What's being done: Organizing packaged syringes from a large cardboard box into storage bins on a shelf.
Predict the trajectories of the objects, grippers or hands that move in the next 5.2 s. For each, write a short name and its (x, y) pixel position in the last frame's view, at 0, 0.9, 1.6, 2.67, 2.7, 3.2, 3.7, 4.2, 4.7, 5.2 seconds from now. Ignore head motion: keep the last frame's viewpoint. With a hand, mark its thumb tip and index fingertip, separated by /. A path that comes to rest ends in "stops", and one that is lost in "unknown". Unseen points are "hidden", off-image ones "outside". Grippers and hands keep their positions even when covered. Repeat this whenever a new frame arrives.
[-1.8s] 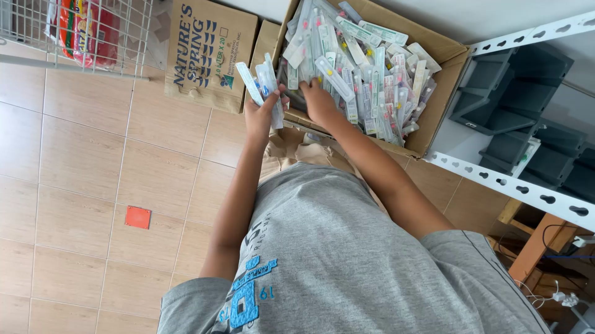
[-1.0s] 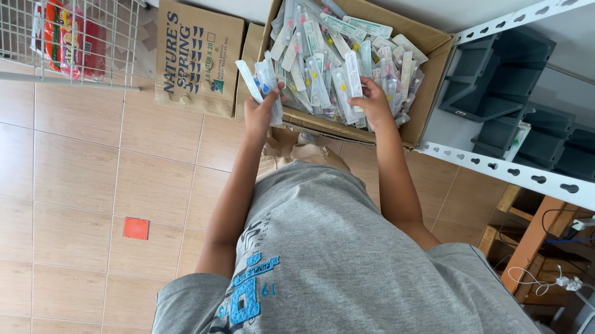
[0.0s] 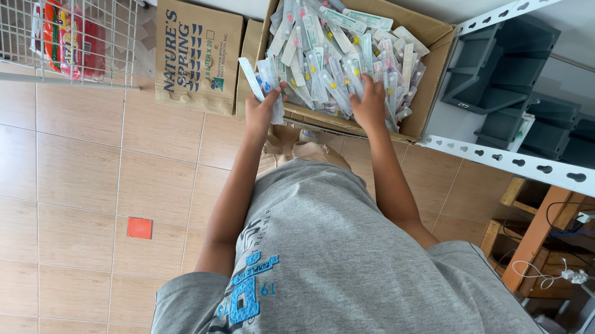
bunch of blue-hub syringe packets: (265, 82) (265, 81) (267, 82) (284, 83) (285, 84) (313, 90) (315, 101) (393, 146) (493, 225) (556, 232)
left hand: (277, 89)/(280, 80) (278, 88)/(280, 80) (279, 89)/(280, 80) (293, 90)/(294, 88) (295, 90)/(296, 87) (314, 106)/(305, 94) (314, 111)/(308, 103) (369, 147)/(363, 139) (443, 203)/(443, 199) (493, 205)/(492, 197)
right hand: (351, 95)/(362, 75) (342, 89)/(351, 82) (350, 80)/(364, 76) (343, 100)/(361, 83) (343, 101)/(361, 84) (333, 111)/(350, 87) (310, 132)/(311, 122) (363, 163)/(363, 159) (443, 214)/(441, 208) (525, 218)/(520, 211)

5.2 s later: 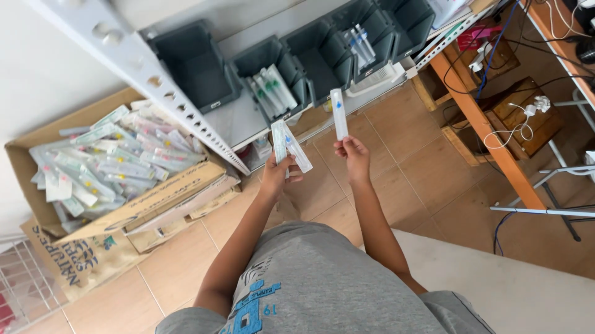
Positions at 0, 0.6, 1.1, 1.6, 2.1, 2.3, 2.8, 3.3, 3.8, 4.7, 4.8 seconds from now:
bunch of blue-hub syringe packets: (287, 147) (298, 88) (323, 63) (320, 63) (315, 72) (322, 63) (343, 45) (343, 45) (343, 45) hidden hidden
blue-hub syringe packet: (339, 114) (350, 27) outside outside outside outside outside outside hidden hidden hidden
bunch of yellow-hub syringe packets: hidden hidden hidden hidden hidden hidden hidden hidden hidden (150, 158) (143, 177)
left hand: (292, 157)/(292, 152) (300, 113)/(300, 111) (323, 91)/(321, 92) (316, 88)/(320, 85) (317, 96)/(310, 95) (324, 100)/(317, 97) (326, 137)/(328, 136) (277, 175)/(279, 172) (228, 217)/(232, 213) (135, 203)/(134, 200) (142, 191)/(138, 188)
right hand: (346, 138)/(341, 137) (346, 73)/(345, 75) (329, 66)/(329, 82) (328, 64)/(328, 76) (329, 106)/(328, 112) (331, 91)/(329, 97) (336, 92)/(347, 104) (305, 180)/(309, 176) (216, 163)/(217, 161) (158, 157)/(156, 153) (150, 172)/(148, 169)

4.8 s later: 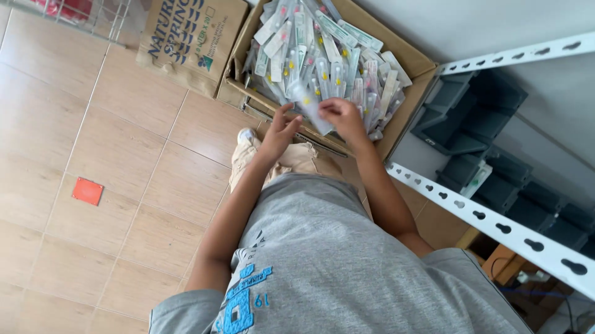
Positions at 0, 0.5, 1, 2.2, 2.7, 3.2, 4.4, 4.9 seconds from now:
bunch of yellow-hub syringe packets: (310, 106) (290, 112) (298, 108) (279, 97) (300, 101) (300, 104) (290, 97) (280, 100)
yellow-hub syringe packet: hidden hidden hidden (325, 68) (319, 99) hidden hidden hidden
left hand: (298, 119)/(293, 107) (299, 115)/(297, 108) (309, 121)/(310, 105) (287, 117)/(288, 108) (306, 107)/(307, 97) (306, 114)/(306, 99) (302, 108)/(300, 98) (294, 113)/(291, 100)
right hand: (321, 112)/(321, 105) (337, 133)/(347, 120) (330, 140)/(332, 133) (322, 83)/(332, 73) (312, 119)/(328, 110) (309, 110)/(316, 98) (327, 112)/(330, 108) (333, 121)/(344, 116)

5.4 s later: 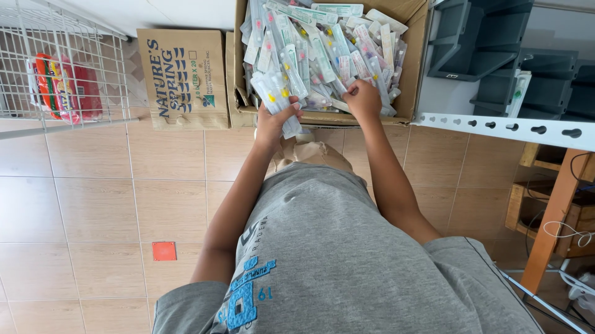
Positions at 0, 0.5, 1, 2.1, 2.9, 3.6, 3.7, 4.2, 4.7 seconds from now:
bunch of yellow-hub syringe packets: (277, 100) (290, 101) (273, 106) (262, 116) (228, 109) (237, 109) (238, 109) (246, 113) (253, 112)
yellow-hub syringe packet: (333, 76) (321, 99) hidden hidden hidden hidden hidden hidden hidden
left hand: (295, 107)/(289, 93) (307, 104)/(305, 98) (291, 114)/(289, 102) (273, 128)/(270, 108) (238, 110)/(236, 96) (250, 110)/(251, 100) (251, 111)/(251, 100) (258, 115)/(259, 105) (266, 116)/(266, 105)
right hand: (344, 96)/(349, 93) (329, 113)/(333, 113) (305, 129)/(300, 122) (286, 80)/(286, 73) (295, 70)/(285, 62) (317, 92)/(317, 82) (314, 84)/(315, 73) (336, 82)/(354, 44) (303, 98)/(298, 81)

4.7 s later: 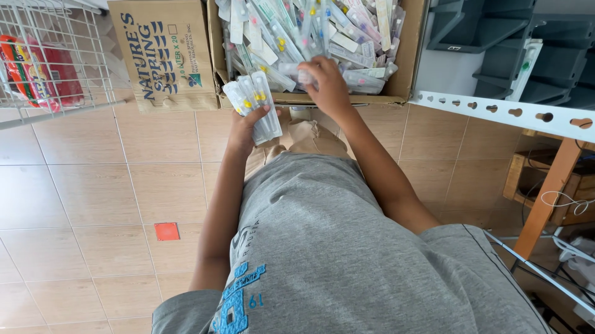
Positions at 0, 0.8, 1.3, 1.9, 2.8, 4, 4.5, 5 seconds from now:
bunch of yellow-hub syringe packets: (254, 105) (254, 107) (259, 107) (300, 116) (266, 101) (234, 94) (233, 94) (230, 97)
yellow-hub syringe packets: hidden (377, 30) (388, 25) (338, 91) (287, 94) hidden hidden hidden
handful of yellow-hub syringe packets: hidden hidden hidden hidden hidden hidden (289, 54) (278, 31)
left hand: (268, 109)/(267, 96) (267, 111)/(265, 97) (274, 112)/(273, 101) (310, 128)/(313, 107) (281, 110)/(279, 89) (242, 101)/(241, 84) (242, 101)/(242, 85) (238, 103)/(238, 88)
right hand: (306, 86)/(300, 68) (356, 64)/(362, 42) (377, 36)/(386, 24) (338, 96)/(338, 83) (286, 114)/(290, 90) (293, 63)/(296, 43) (295, 67)/(290, 50) (280, 46)/(285, 26)

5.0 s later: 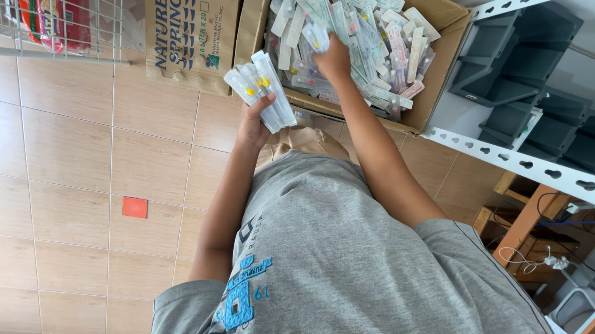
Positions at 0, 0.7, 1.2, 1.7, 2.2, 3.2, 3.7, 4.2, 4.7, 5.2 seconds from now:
bunch of yellow-hub syringe packets: (262, 89) (275, 91) (285, 97) (281, 97) (285, 98) (290, 100) (269, 94) (243, 95) (248, 94) (257, 94)
handful of yellow-hub syringe packets: (317, 40) (352, 64) (323, 102) (327, 95) (328, 101) hidden hidden hidden hidden hidden
left hand: (271, 97)/(270, 83) (289, 102)/(285, 82) (301, 111)/(299, 85) (291, 110)/(291, 84) (296, 111)/(296, 82) (300, 119)/(300, 84) (272, 112)/(289, 82) (244, 116)/(265, 83) (250, 114)/(270, 88) (258, 113)/(279, 89)
right hand: (315, 54)/(324, 37) (344, 65)/(345, 51) (309, 111)/(318, 92) (315, 107)/(324, 87) (296, 113)/(317, 88) (301, 117)/(315, 77) (329, 83)/(326, 75) (295, 84)/(303, 64) (362, 34)/(373, 8) (393, 53)/(395, 44)

